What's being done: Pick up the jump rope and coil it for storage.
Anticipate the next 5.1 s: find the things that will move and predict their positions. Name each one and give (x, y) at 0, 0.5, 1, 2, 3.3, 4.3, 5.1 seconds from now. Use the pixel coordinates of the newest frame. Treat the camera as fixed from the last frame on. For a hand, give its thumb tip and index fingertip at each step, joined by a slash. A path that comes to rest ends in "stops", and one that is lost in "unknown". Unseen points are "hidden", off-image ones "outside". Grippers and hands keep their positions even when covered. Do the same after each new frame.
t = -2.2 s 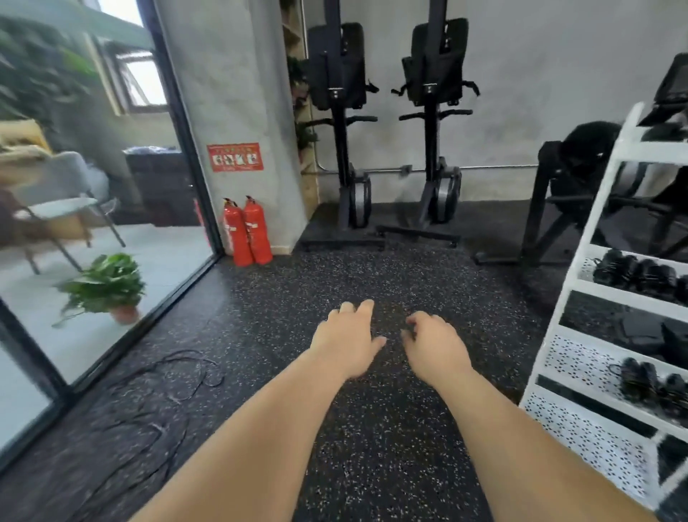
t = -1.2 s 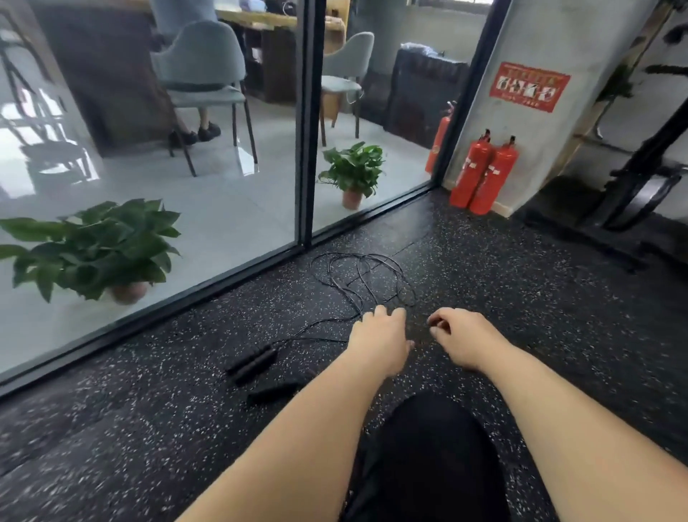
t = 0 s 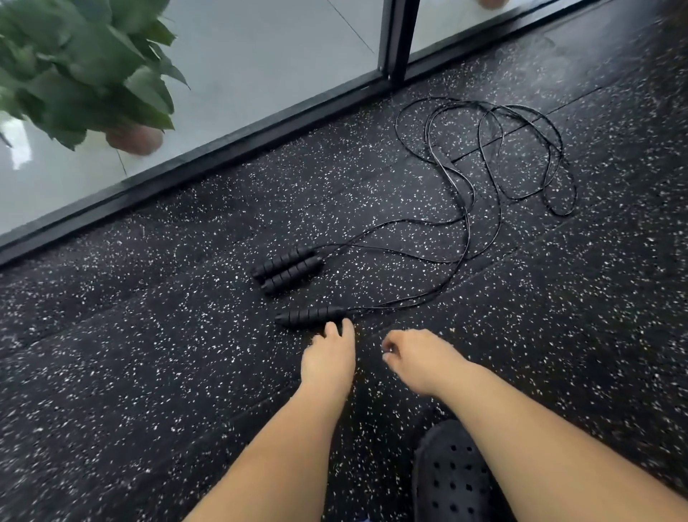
black jump rope with foam handles: (312, 317) (318, 318) (362, 337) hidden hidden hidden hidden
left hand: (331, 367)/(341, 313) (331, 329)/(324, 294) (373, 348)/(361, 304) unknown
right hand: (386, 350)/(385, 348) (387, 347)/(385, 345) (427, 337)/(428, 312) unknown

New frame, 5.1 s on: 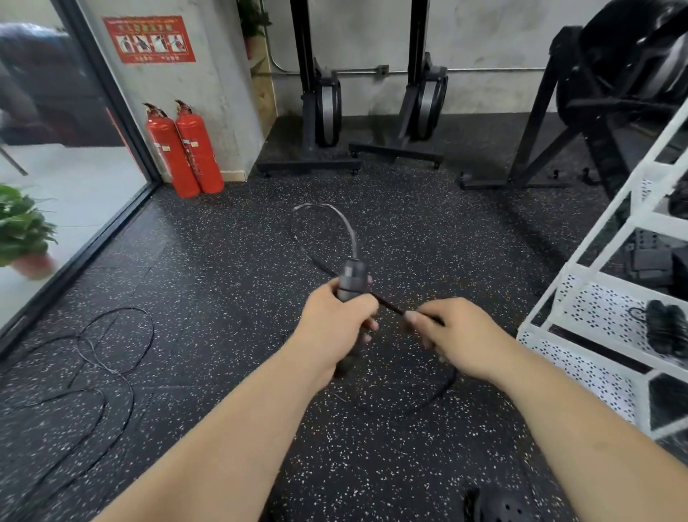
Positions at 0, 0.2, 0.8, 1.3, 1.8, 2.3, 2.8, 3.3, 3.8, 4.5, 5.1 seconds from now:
black jump rope with foam handles: (353, 288) (333, 283) (331, 310) (341, 316) (377, 340) (383, 347) (364, 333) (335, 317) (338, 319) (345, 324) (353, 309)
left hand: (371, 308)/(371, 285) (352, 297)/(350, 280) (349, 294)/(347, 283) (362, 304)/(363, 285) (399, 326)/(402, 309) (405, 333)/(407, 317) (387, 320)/(385, 299) (354, 301)/(352, 282) (358, 303)/(358, 283) (366, 309)/(362, 290) (359, 330)/(357, 318)
right hand: (409, 312)/(413, 336) (430, 288)/(424, 311) (420, 300)/(423, 324) (414, 304)/(420, 333) (406, 312)/(417, 339) (406, 312)/(411, 335) (417, 299)/(421, 330) (429, 299)/(433, 324) (418, 309)/(419, 326) (412, 319)/(416, 330) (412, 314)/(419, 293)

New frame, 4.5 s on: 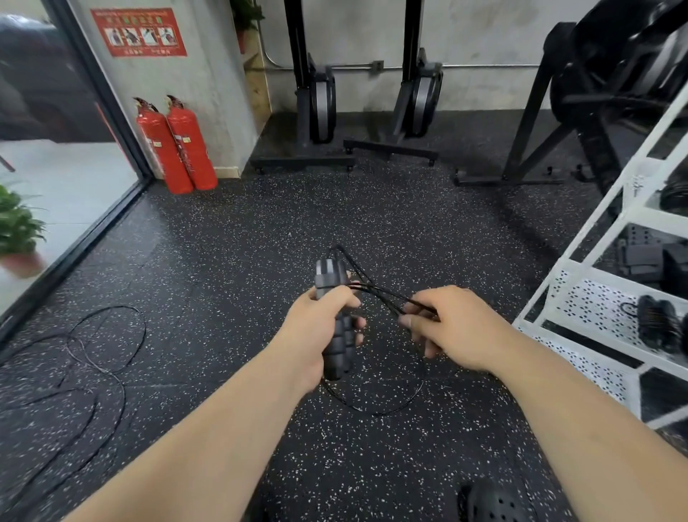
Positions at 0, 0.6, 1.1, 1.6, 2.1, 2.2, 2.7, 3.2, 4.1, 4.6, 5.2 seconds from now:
black jump rope with foam handles: (338, 321) (346, 306) (360, 297) (330, 298) (317, 302) (315, 302) (375, 278) (390, 324) (361, 310) (344, 296) (387, 352)
left hand: (359, 306)/(355, 286) (351, 326)/(350, 314) (375, 314)/(367, 292) (339, 239)/(343, 264) (317, 275)/(314, 270) (316, 275)/(316, 271) (367, 285)/(329, 271) (380, 337)/(369, 305) (367, 325)/(352, 303) (349, 310)/(331, 292) (388, 369)/(374, 339)
right hand: (405, 316)/(409, 326) (405, 310)/(412, 289) (395, 287)/(389, 292) (367, 283)/(362, 289) (347, 307)/(339, 304) (337, 315)/(332, 299) (410, 268)/(396, 278) (400, 274)/(390, 321) (413, 293)/(402, 323) (388, 311)/(390, 345) (399, 309)/(405, 311)

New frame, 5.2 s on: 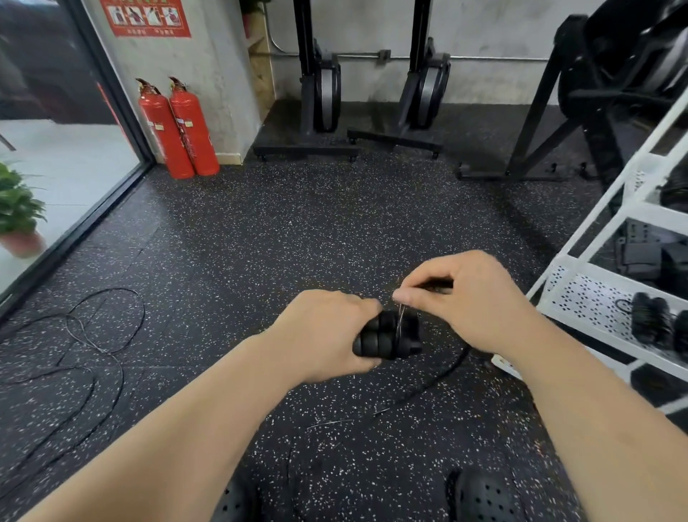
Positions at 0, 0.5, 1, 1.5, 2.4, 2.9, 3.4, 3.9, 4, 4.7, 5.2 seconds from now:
black jump rope with foam handles: (382, 336) (394, 309) (330, 285) (404, 347) (421, 350) (367, 278) (362, 311) (402, 341) (407, 343) (403, 331) (435, 354)
left hand: (382, 352)/(369, 323) (396, 331)/(392, 290) (327, 301)/(311, 284) (392, 356)/(394, 322) (416, 377)/(412, 329) (377, 315)/(367, 275) (352, 326)/(361, 288) (381, 348)/(407, 309) (385, 351)/(412, 314) (368, 335)/(400, 301) (398, 365)/(427, 315)
right hand: (395, 294)/(401, 295) (405, 286)/(400, 310) (348, 326)/(353, 368) (408, 307)/(425, 310) (424, 298)/(429, 304) (393, 301)/(386, 337) (381, 309)/(389, 314) (414, 300)/(429, 314) (417, 303)/(435, 313) (418, 286)/(449, 316) (414, 291)/(445, 310)

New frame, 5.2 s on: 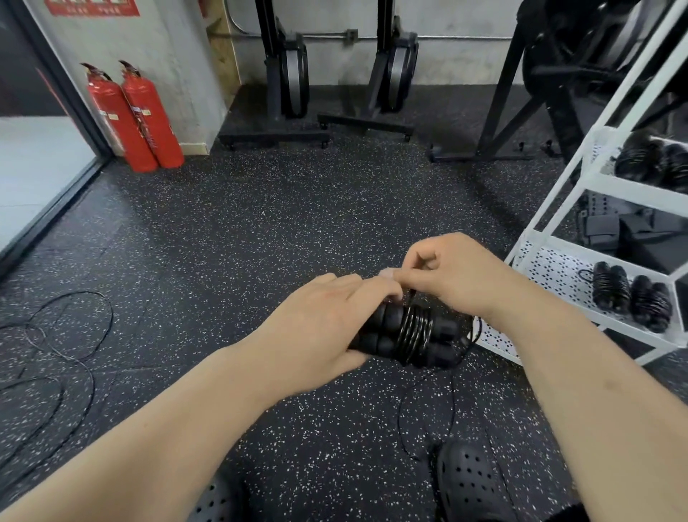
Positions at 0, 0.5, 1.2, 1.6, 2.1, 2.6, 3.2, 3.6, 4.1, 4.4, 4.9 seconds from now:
black jump rope with foam handles: (403, 334) (346, 262) (368, 321) (382, 339) (385, 277) (322, 265) (375, 334) (408, 350) (348, 258) (330, 266) (342, 309)
left hand: (368, 347)/(393, 296) (354, 296)/(332, 247) (373, 354)/(355, 307) (383, 371)/(375, 308) (383, 332)/(371, 248) (332, 301)/(309, 251) (361, 360)/(369, 301) (393, 383)/(400, 304) (361, 294)/(333, 247) (333, 298)/(308, 260) (358, 337)/(333, 308)
right hand: (379, 272)/(412, 290) (375, 288)/(368, 307) (365, 294)/(385, 290) (372, 313)/(391, 303) (382, 281)/(384, 298) (367, 291)/(372, 294) (371, 305)/(378, 298) (407, 306)/(412, 301) (369, 282)/(375, 317) (354, 304)/(359, 309) (341, 304)/(355, 298)

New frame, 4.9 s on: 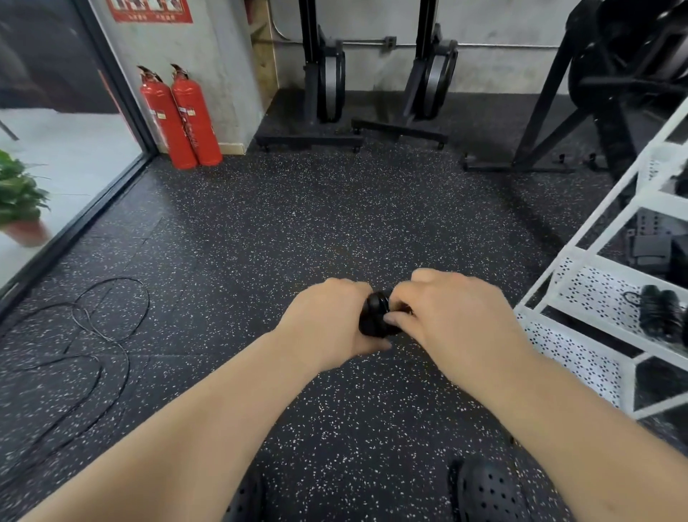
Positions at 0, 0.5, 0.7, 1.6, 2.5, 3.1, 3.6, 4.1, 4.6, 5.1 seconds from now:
black jump rope with foam handles: (378, 314) (428, 358) (435, 363) (368, 258) (404, 325) (397, 324) (394, 284) (380, 285) (388, 266) (389, 261)
left hand: (392, 343)/(368, 312) (411, 393)/(415, 312) (414, 400)/(437, 295) (366, 239)/(355, 250) (401, 312)/(402, 294) (406, 292)/(392, 245) (359, 217)/(361, 235) (372, 254)/(394, 251) (375, 236)/(397, 233) (373, 241)/(390, 227)
right hand: (380, 308)/(394, 304) (404, 334)/(428, 322) (423, 336)/(448, 326) (380, 314)/(378, 332) (402, 319)/(409, 314) (408, 312)/(410, 303) (400, 261)/(421, 270) (378, 289)/(375, 270) (428, 245)/(447, 217) (440, 241)/(435, 214)

